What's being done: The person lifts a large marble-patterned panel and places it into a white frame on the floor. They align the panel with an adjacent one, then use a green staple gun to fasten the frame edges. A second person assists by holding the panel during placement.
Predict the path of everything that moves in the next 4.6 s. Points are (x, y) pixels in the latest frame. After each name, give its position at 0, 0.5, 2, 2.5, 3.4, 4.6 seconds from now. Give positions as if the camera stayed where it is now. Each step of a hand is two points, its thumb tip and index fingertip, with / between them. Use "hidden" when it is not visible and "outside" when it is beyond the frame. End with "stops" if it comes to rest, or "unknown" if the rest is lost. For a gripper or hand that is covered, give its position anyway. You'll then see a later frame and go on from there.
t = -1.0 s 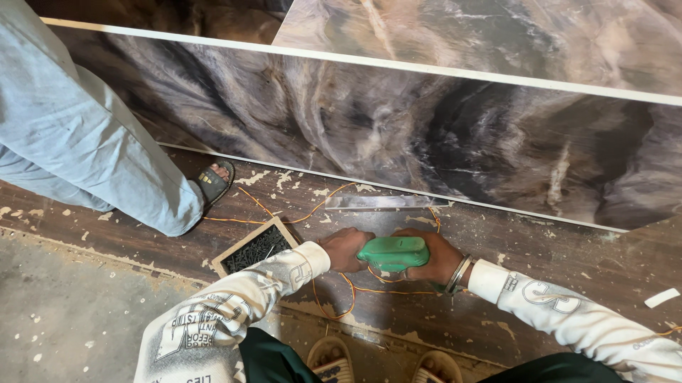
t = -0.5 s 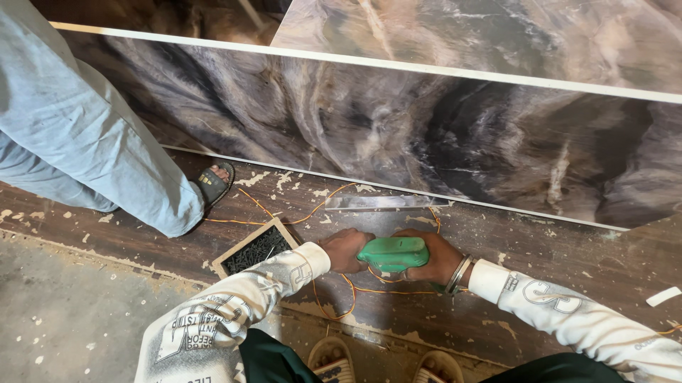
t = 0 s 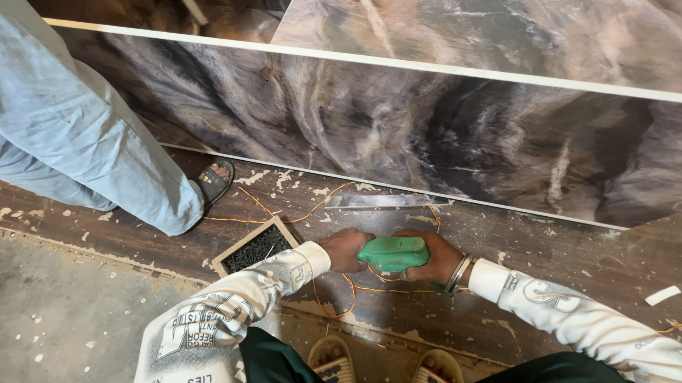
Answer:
green electric drill: (394, 253) (394, 253) (396, 252) (396, 252) (404, 262) (347, 120)
left hand: (366, 266)/(374, 249) (367, 267)/(375, 250) (365, 266)/(374, 246) (365, 265)/(373, 246) (380, 277)/(370, 269) (381, 64)/(428, 127)
right hand: (404, 278)/(387, 243) (403, 277)/(387, 242) (410, 274)/(393, 239) (410, 274)/(392, 239) (401, 262)/(416, 237) (307, 141)/(286, 182)

